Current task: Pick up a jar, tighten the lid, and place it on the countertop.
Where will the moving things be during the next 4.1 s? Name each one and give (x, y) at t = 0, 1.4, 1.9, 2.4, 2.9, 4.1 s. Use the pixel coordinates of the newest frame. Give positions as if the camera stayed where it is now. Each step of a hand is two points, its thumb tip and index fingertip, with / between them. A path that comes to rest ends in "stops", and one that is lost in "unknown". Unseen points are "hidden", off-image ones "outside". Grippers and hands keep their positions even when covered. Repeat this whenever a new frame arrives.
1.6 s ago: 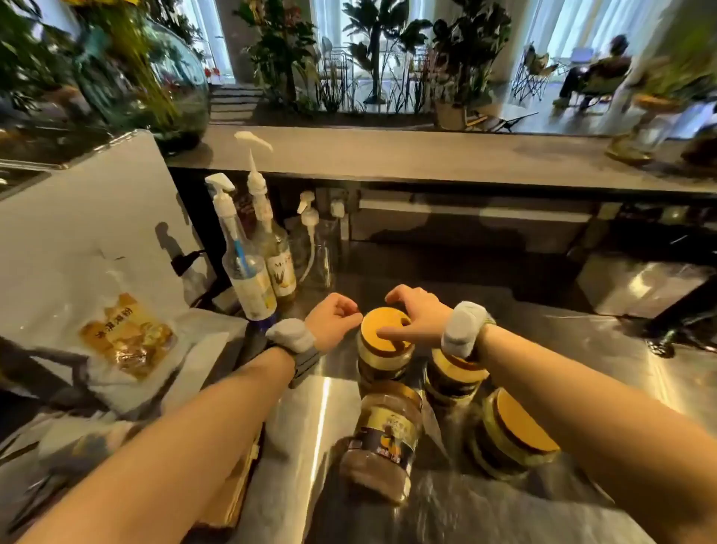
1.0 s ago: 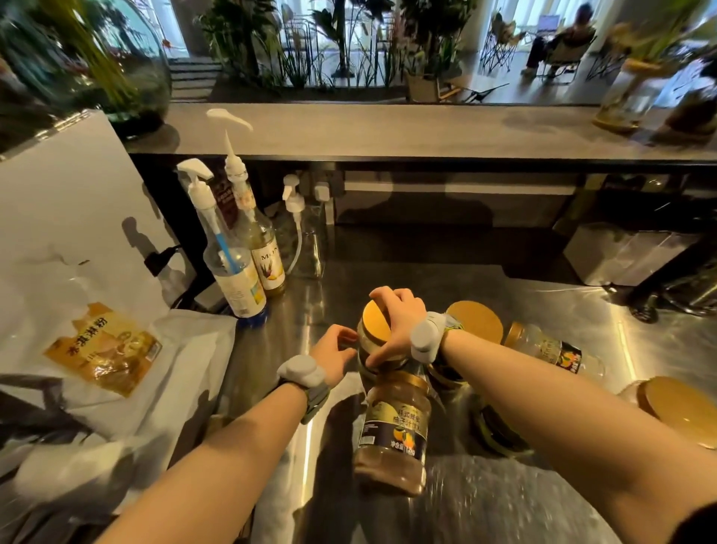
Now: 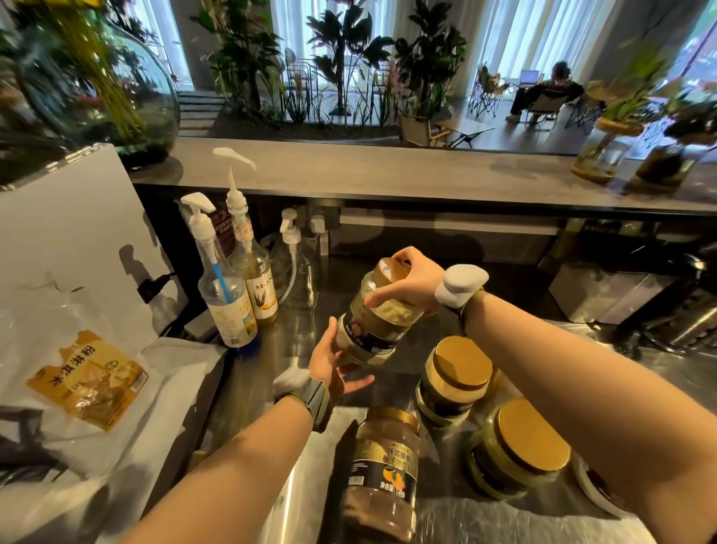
gold-lidded jar of pale powder: (379, 315) (362, 336) stops
left hand: (338, 317)/(362, 337) (327, 333)/(345, 354) (328, 331)/(344, 358) (327, 332)/(342, 360) (325, 330)/(342, 356) (333, 330)/(344, 359)
right hand: (366, 297)/(390, 258) (398, 331)/(366, 284) (402, 343)/(364, 281) (400, 345)/(366, 277) (386, 333)/(373, 280) (390, 337)/(376, 274)

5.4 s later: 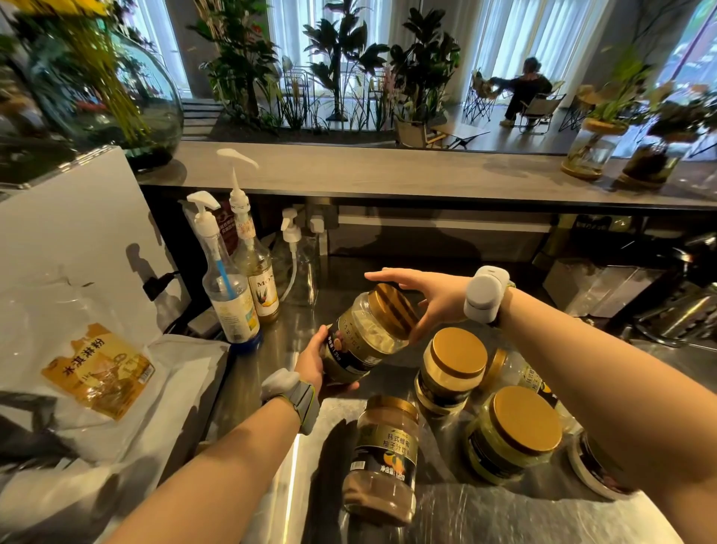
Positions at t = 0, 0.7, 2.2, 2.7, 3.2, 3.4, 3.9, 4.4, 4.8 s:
gold-lidded jar of pale powder: (367, 333) (364, 332) (350, 286) (352, 278) (351, 283) (352, 291) (354, 305) (354, 301) (352, 299)
left hand: (335, 327)/(345, 350) (328, 326)/(338, 348) (319, 297)/(341, 306) (328, 292)/(322, 314) (327, 301)/(328, 298) (324, 312)/(322, 308) (328, 334)/(336, 322) (329, 321)/(332, 309) (333, 326)/(324, 310)
right hand: (408, 341)/(369, 275) (402, 338)/(363, 279) (346, 314)/(367, 288) (358, 300)/(369, 271) (363, 301)/(375, 270) (368, 306)/(371, 277) (372, 315)/(369, 292) (374, 297)/(374, 301) (379, 328)/(374, 310)

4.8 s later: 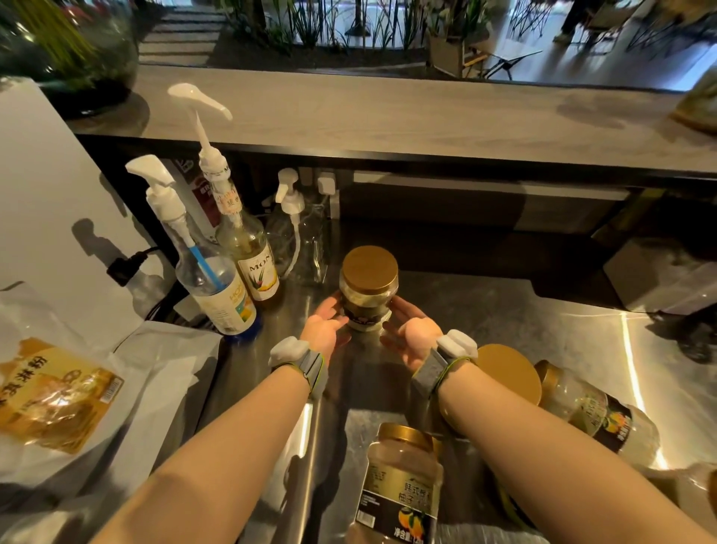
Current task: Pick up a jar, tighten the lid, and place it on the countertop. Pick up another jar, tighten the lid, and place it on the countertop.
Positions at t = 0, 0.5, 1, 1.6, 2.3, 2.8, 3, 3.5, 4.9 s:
gold-lidded jar of pale powder: (367, 287) (360, 268) (353, 258) stops
gold-lidded jar of brown powder: (397, 492) (397, 492) (397, 492) (397, 492) (397, 492) (397, 492) (397, 492) (395, 467) (387, 367)
left hand: (343, 324)/(333, 299) (336, 297)/(330, 278) (336, 281)/(326, 264) (333, 275)/(323, 258) (344, 282)/(336, 270) (376, 338)/(371, 317) (384, 380)/(380, 359) (407, 471)/(371, 430) (416, 444)/(362, 361)
right hand: (400, 330)/(394, 304) (393, 297)/(385, 281) (375, 287)/(375, 264) (368, 268)/(364, 264) (373, 282)/(368, 268) (394, 332)/(380, 320) (407, 371)/(393, 368) (433, 449)/(432, 416) (421, 366)/(432, 342)

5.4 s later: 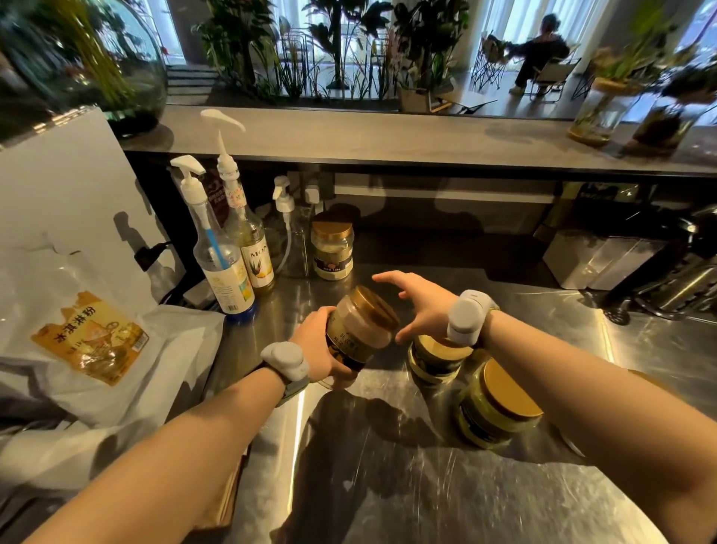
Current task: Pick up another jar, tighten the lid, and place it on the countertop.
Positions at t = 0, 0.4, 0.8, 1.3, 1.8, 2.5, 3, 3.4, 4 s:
gold-lidded jar of brown powder: (356, 335) (364, 339) (370, 341) (373, 342) (372, 339) (382, 320) (382, 276) (389, 259) (380, 260)
left hand: (358, 373)/(343, 313) (364, 380)/(356, 318) (364, 383)/(361, 318) (367, 386)/(365, 321) (371, 379)/(365, 317) (379, 356)/(370, 303) (378, 307)/(355, 261) (368, 291)/(364, 254) (361, 285)/(342, 267)
right hand: (392, 338)/(375, 278) (398, 346)/(364, 288) (397, 348)/(376, 282) (393, 333)/(381, 286) (385, 319)/(374, 281) (384, 269)/(386, 252) (414, 241)/(406, 270) (410, 233)/(402, 247) (397, 237)/(393, 250)

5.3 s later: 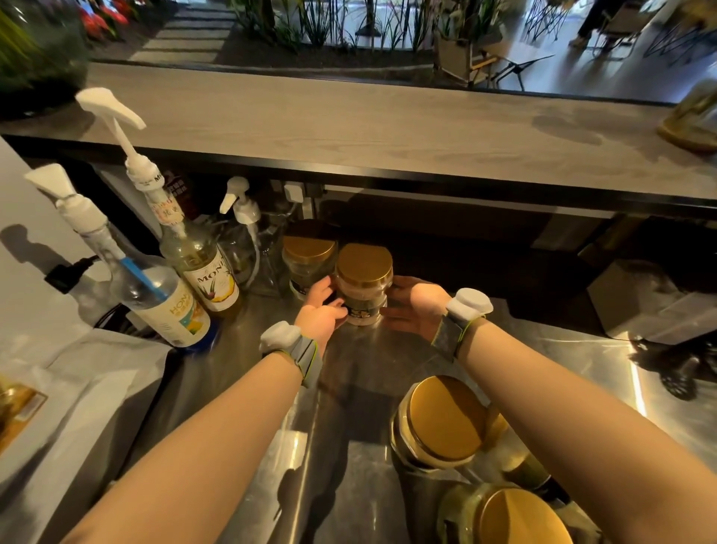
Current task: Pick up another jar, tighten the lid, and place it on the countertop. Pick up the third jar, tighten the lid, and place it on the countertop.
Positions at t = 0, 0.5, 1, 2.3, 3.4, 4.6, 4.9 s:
gold-lidded jar of brown powder: (363, 284) (366, 274) (366, 267) (368, 289) stops
gold-lidded jar of cream powder: (437, 424) (437, 424) (437, 424) (437, 424) (436, 401) (408, 397) (399, 404)
left hand: (342, 316)/(328, 281) (346, 309)/(334, 276) (350, 299)/(334, 267) (373, 398)/(376, 357) (418, 488)/(369, 393) (413, 508)/(388, 397) (413, 508)/(385, 400)
right hand: (392, 295)/(390, 283) (388, 285)/(387, 270) (388, 283)/(385, 268) (406, 381)/(420, 346) (436, 456)/(426, 358) (499, 486)/(432, 368) (473, 472)/(432, 365)

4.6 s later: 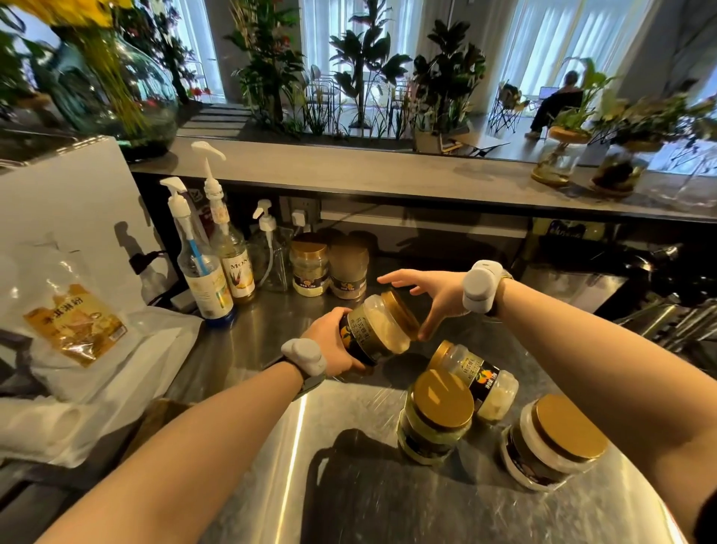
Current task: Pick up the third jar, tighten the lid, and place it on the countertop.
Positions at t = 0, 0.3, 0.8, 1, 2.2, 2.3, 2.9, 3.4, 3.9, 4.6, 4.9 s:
gold-lidded jar of cream powder: (373, 330) (367, 331) (367, 328) (366, 326) (372, 322) (372, 322) (381, 321) (382, 320) (387, 316) (400, 282) (400, 277)
left hand: (371, 368)/(357, 314) (370, 366)/(355, 313) (364, 367)/(351, 311) (364, 363)/(351, 308) (373, 357)/(357, 304) (373, 357)/(357, 305) (380, 360)/(363, 304) (385, 357)/(365, 305) (388, 347)/(366, 300) (401, 303)/(378, 268) (402, 297)/(380, 266)
right hand: (416, 338)/(380, 282) (402, 333)/(382, 286) (405, 337)/(376, 277) (394, 314)/(383, 280) (397, 318)/(388, 270) (402, 326)/(385, 277) (391, 290)/(391, 272) (385, 283)/(388, 279) (397, 266)/(406, 273) (424, 253)/(420, 276) (422, 245)/(418, 265)

